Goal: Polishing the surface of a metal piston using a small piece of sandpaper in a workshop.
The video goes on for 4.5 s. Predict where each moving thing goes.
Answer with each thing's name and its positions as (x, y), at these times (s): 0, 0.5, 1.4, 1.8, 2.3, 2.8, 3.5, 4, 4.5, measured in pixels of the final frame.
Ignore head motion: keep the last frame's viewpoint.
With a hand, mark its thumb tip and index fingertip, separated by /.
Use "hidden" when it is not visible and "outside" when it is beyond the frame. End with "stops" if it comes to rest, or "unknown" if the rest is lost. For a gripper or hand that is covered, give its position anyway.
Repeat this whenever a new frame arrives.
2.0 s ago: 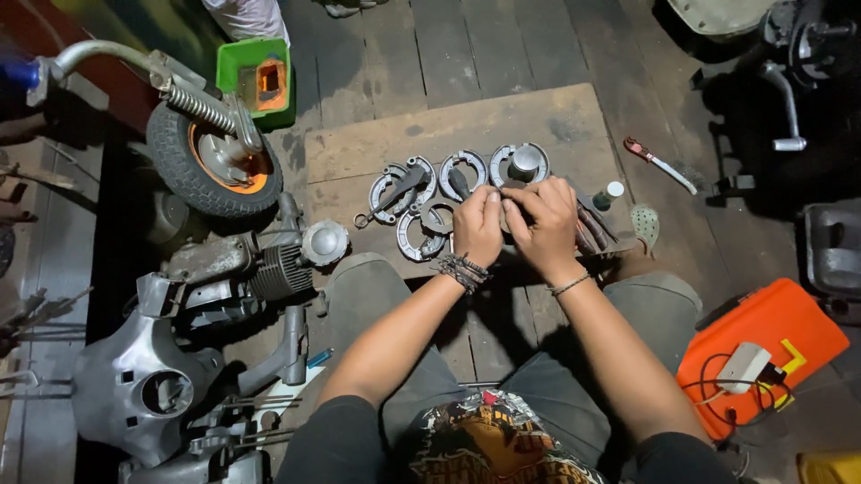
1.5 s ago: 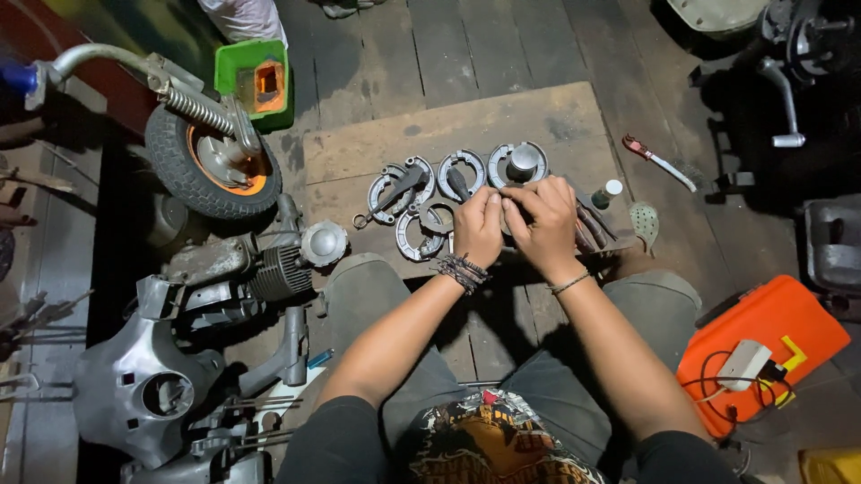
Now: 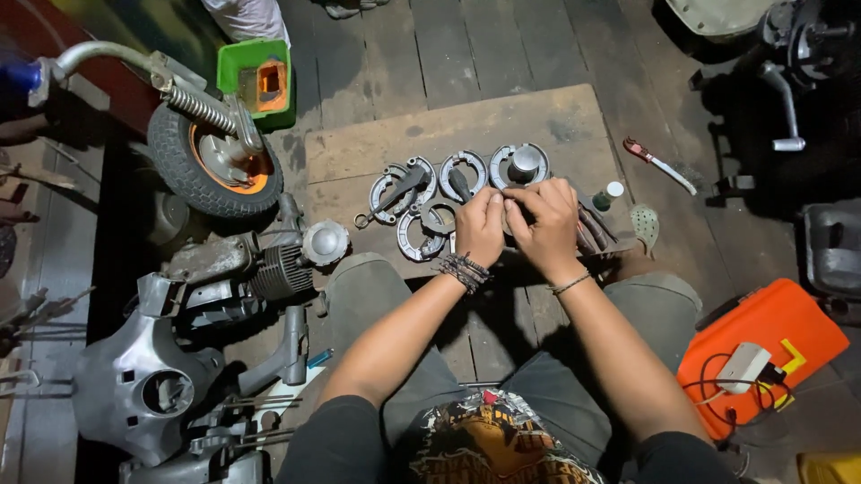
rusty brown ring-shaped brake shoe assembly: (504, 214) (506, 214) (506, 214) (504, 212) (508, 195) (515, 189) (530, 188) stops
small piece of sandpaper: (506, 196) (507, 196) (508, 196) (505, 195) (528, 184) stops
left hand: (493, 195)/(506, 206) (495, 196)/(506, 208) (495, 197)/(508, 206) (488, 191)/(502, 199) (480, 183)/(494, 182) (484, 184)/(501, 181) (506, 201)/(511, 180) stops
right hand: (506, 200)/(504, 194) (505, 200)/(504, 194) (506, 199)/(503, 193) (506, 199)/(503, 193) (534, 188)/(528, 179) stops

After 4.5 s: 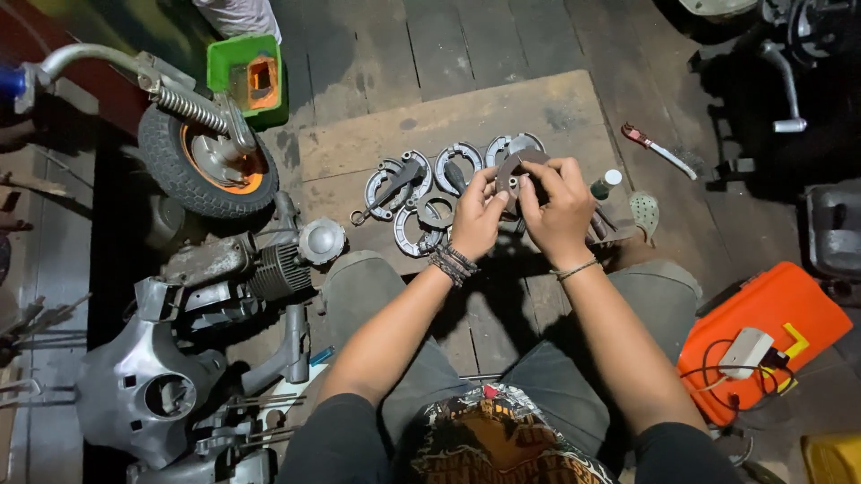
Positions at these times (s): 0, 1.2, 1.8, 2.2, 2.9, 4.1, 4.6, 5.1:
right hand: (524, 177)/(524, 165) (524, 173)/(524, 161) (523, 179)/(522, 165) (522, 178)/(522, 165) (522, 177)/(521, 165) (520, 178)/(520, 165) (519, 178)/(519, 166) (514, 186)/(512, 178)

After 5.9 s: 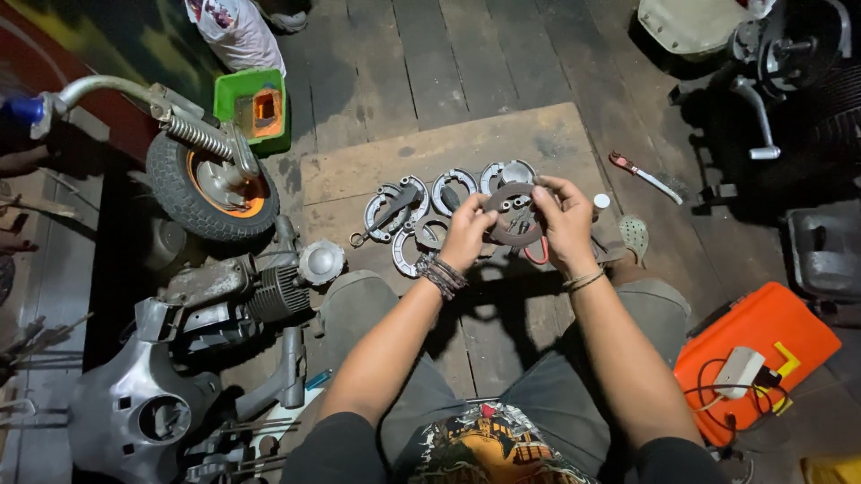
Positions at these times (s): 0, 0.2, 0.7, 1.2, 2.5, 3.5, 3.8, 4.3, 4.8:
rusty brown ring-shaped brake shoe assembly: (514, 215) (506, 224) (504, 227) (493, 219) (488, 216) (486, 213) (487, 210) (491, 209) (494, 209)
small piece of sandpaper: (537, 186) (520, 193) (515, 194) (509, 192) (492, 208) (494, 204) (491, 204) (495, 206) (497, 206)
left hand: (493, 214)/(497, 202) (488, 205)/(496, 204) stops
right hand: (534, 193)/(538, 180) (514, 204)/(520, 186) (511, 206)/(514, 187) (508, 208)/(509, 186) (497, 220)/(490, 202) (498, 216)/(493, 198) (495, 216)/(489, 200) (499, 218)/(492, 201) (501, 218)/(496, 201)

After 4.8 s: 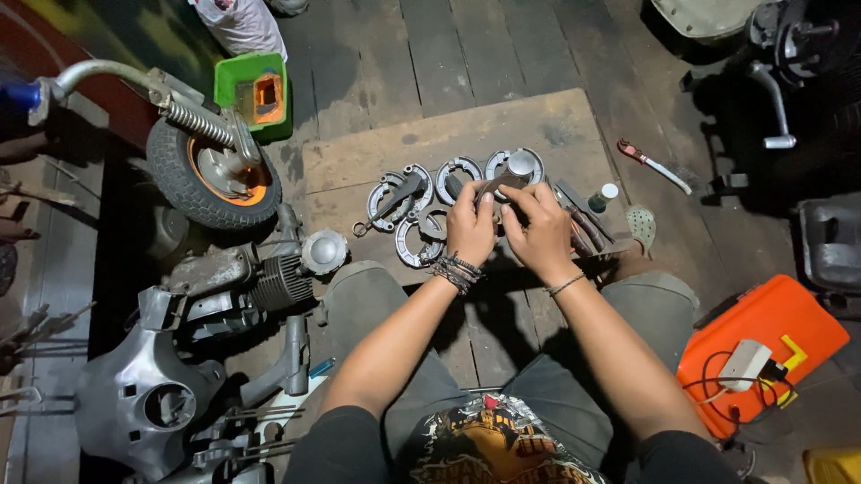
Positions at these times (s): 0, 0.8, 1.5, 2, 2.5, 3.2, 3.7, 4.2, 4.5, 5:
rusty brown ring-shaped brake shoe assembly: (498, 199) (500, 195) (499, 197) (493, 194) (517, 203) (496, 205) (495, 200) (491, 197) (506, 207) (519, 220)
small piece of sandpaper: (502, 196) (505, 194) (501, 194) (508, 197) (509, 192) (510, 184) (499, 192) (494, 204) (535, 177) (530, 179)
left hand: (487, 196)/(492, 186) (480, 192)/(485, 179) (488, 196)/(493, 184) (469, 187)/(476, 176) (498, 202)/(496, 189) (483, 190)/(492, 179) (490, 193)/(495, 180) (475, 189)/(482, 174) (485, 194)/(491, 180) (499, 204)/(501, 204)
right hand: (505, 208)/(500, 191) (505, 202)/(502, 187) (503, 203)/(500, 190) (507, 206)/(502, 191) (548, 176)/(553, 165) (510, 199)/(510, 176) (501, 206)/(500, 187) (499, 215)/(494, 200) (533, 188)/(536, 168) (537, 184)/(546, 165)

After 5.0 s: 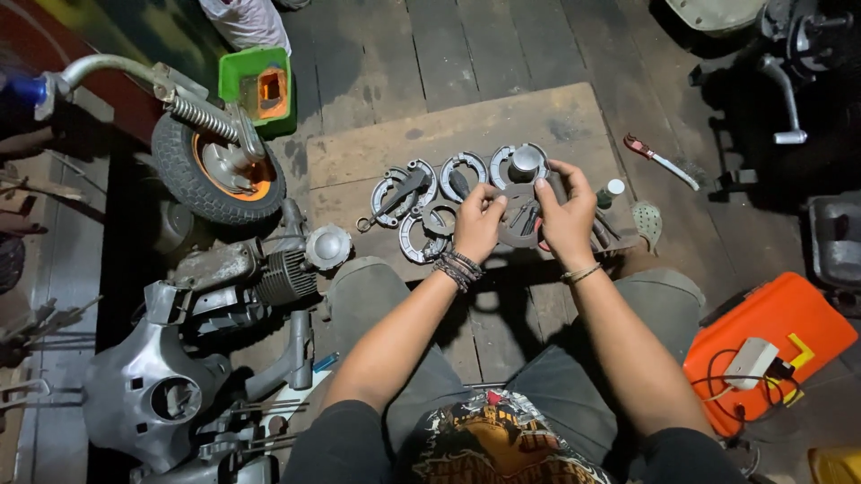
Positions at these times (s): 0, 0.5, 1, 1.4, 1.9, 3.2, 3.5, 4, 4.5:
rusty brown ring-shaped brake shoe assembly: (522, 215) (520, 220) (507, 200) (502, 199) (504, 191) (503, 191) (504, 190) (504, 192) (500, 198)
small piece of sandpaper: (533, 174) (527, 176) (521, 178) (510, 184) stops
left hand: (501, 200)/(504, 200) (508, 203)/(520, 200) (491, 190)/(500, 175) (494, 190)/(504, 173) (490, 188)/(497, 170) (489, 187)/(495, 169) (489, 188)/(494, 170) (491, 191)/(498, 175) (493, 195)/(500, 179)
right hand: (540, 180)/(549, 160) (531, 185)/(541, 163) (522, 195)/(521, 171) (514, 195)/(509, 178) stops

